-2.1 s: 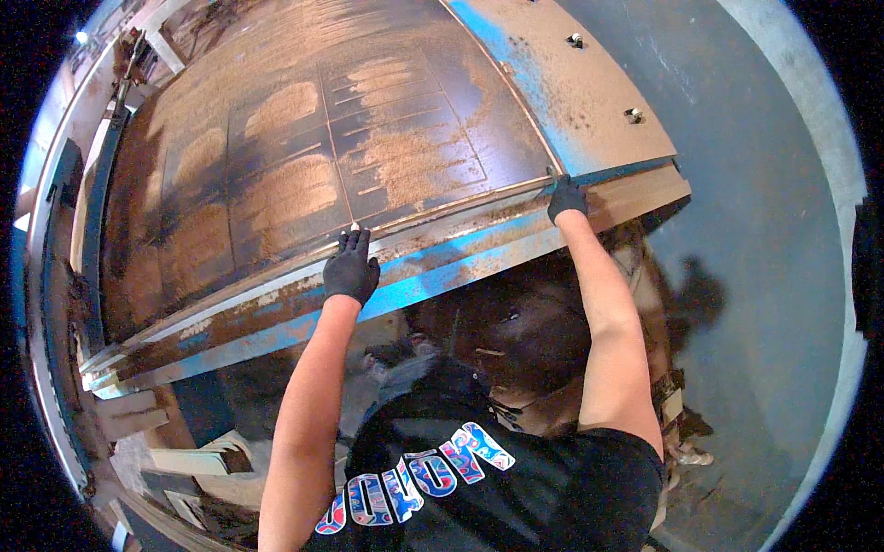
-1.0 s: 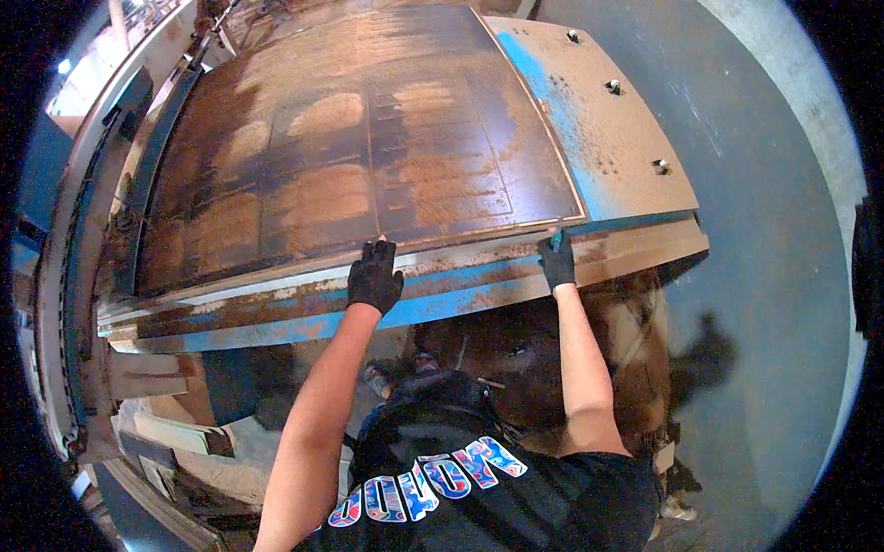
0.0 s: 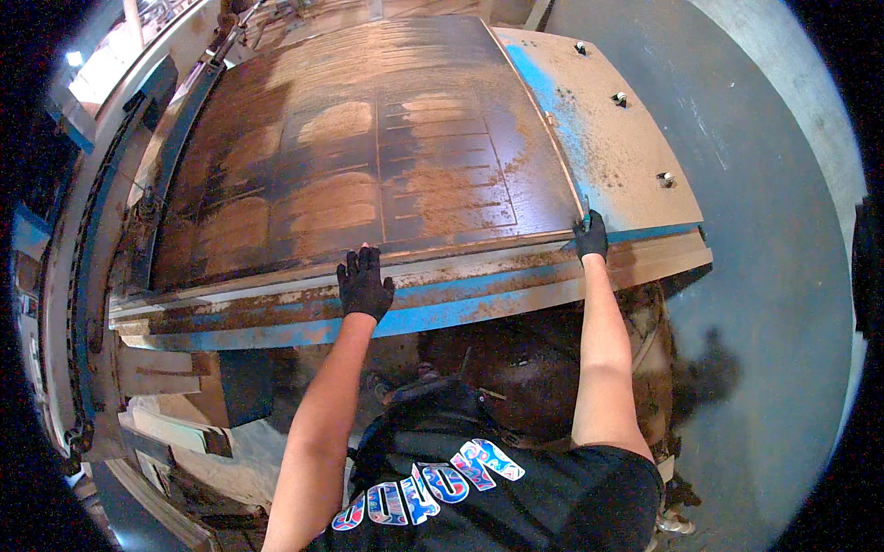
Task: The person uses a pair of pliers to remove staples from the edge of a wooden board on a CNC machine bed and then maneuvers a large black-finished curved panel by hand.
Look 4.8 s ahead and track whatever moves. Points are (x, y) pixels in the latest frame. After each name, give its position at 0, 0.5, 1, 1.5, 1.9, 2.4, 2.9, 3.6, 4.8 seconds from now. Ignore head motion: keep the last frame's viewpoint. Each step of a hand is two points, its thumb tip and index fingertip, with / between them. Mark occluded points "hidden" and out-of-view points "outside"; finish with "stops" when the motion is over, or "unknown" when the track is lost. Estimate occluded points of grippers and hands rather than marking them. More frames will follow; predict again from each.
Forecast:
green-handled cutting tool: (586, 218) (590, 220) (586, 220) (593, 217) (555, 224) (578, 235) (487, 260) (285, 407) (316, 406)
right hand: (577, 223)/(590, 210) (575, 225)/(589, 213) (574, 228)/(589, 210) (573, 226)/(593, 212) (546, 232)/(558, 213) (571, 242)/(584, 226) (478, 269)/(483, 246) (294, 414)/(296, 407) (318, 416)/(337, 410)

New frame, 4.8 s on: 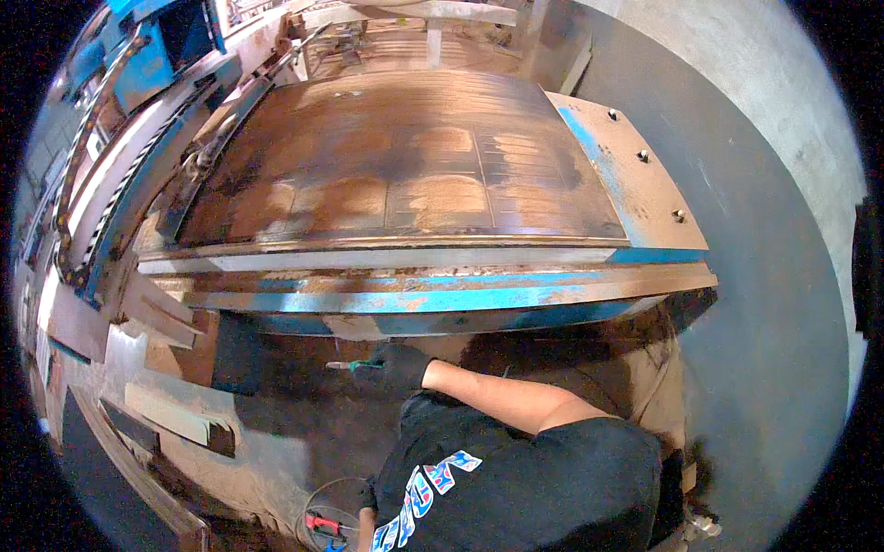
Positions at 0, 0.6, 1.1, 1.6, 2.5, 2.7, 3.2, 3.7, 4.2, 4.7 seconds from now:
green-handled cutting tool: (354, 366) (396, 302) (389, 303) (382, 378) (291, 492) (269, 506) (239, 528) (201, 512) (167, 490) (150, 441)
left hand: (351, 479)/(353, 478) (367, 439)/(369, 441) (381, 433)/(380, 436) (406, 450)/(404, 451) (442, 492)/(447, 491) (439, 500)/(445, 499) (368, 526)/(373, 525) outside outside outside
right hand: (356, 373)/(371, 378) (404, 313)/(413, 316) (407, 308)/(399, 307) (392, 373)/(393, 369) (295, 484)/(302, 474) (268, 497)/(278, 488) (236, 523)/(248, 519) (201, 517)/(218, 510) (165, 494)/(187, 492) (151, 445)/(163, 452)

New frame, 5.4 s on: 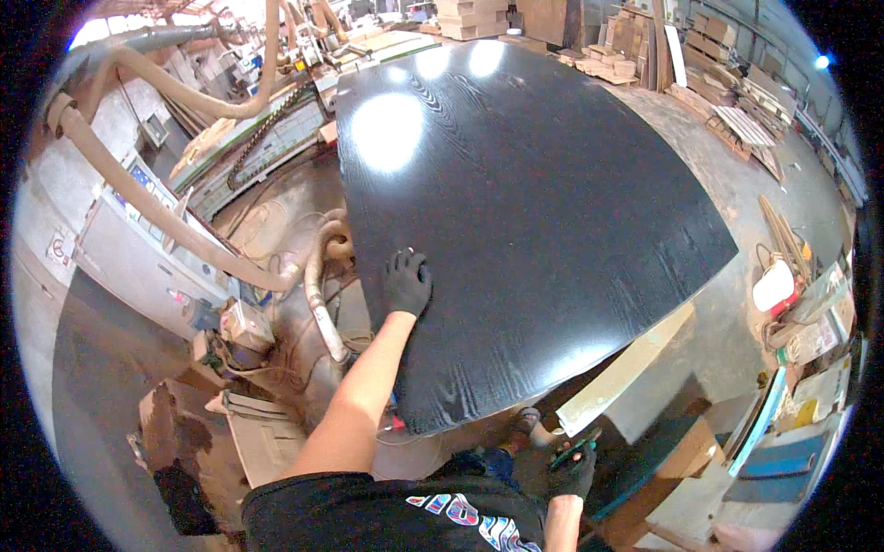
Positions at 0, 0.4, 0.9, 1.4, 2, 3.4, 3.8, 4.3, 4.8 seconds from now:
green-handled cutting tool: (579, 450) (625, 400) (626, 320) (659, 286) (748, 273) (777, 250) (764, 236) (765, 228) (762, 221)
left hand: (423, 268)/(421, 258) (438, 253)/(434, 244) (494, 267)/(494, 253) (539, 259)/(537, 244) (655, 257)/(653, 235) (632, 204)/(626, 189) (675, 232)/(660, 215) (677, 259)/(668, 241) (680, 276)/(671, 260)
right hand: (591, 441)/(582, 441) (628, 401)/(620, 399) (617, 334)/(618, 331) (652, 297)/(654, 296) (749, 277)/(742, 279) (779, 254)/(776, 258) (768, 243)/(765, 247) (771, 233)/(764, 235) (767, 225)/(760, 226)

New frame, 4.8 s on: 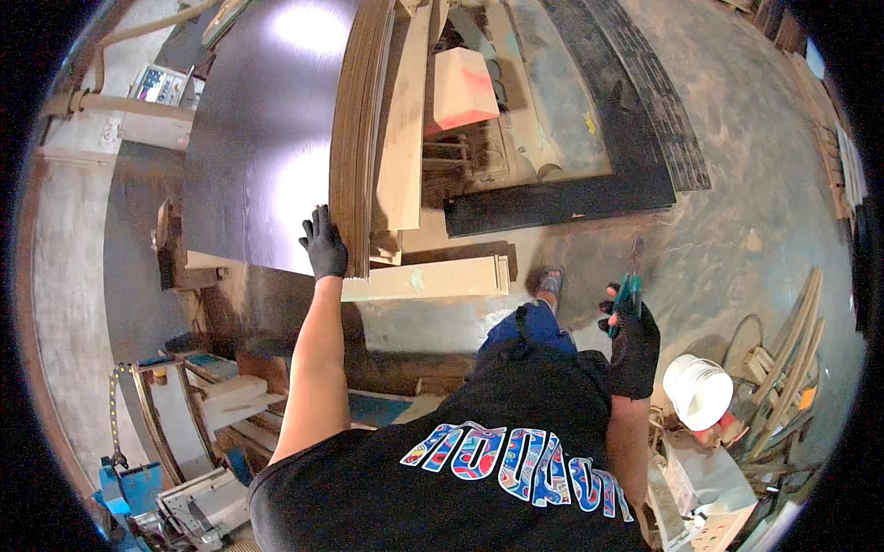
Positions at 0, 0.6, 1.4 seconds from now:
green-handled cutting tool: (630, 284) (591, 215) (602, 214)
left hand: (334, 227)/(324, 206) (344, 226)/(322, 211) (340, 230)/(327, 224)
right hand: (622, 305)/(619, 287) (596, 237)/(585, 227) (609, 239)/(601, 231)

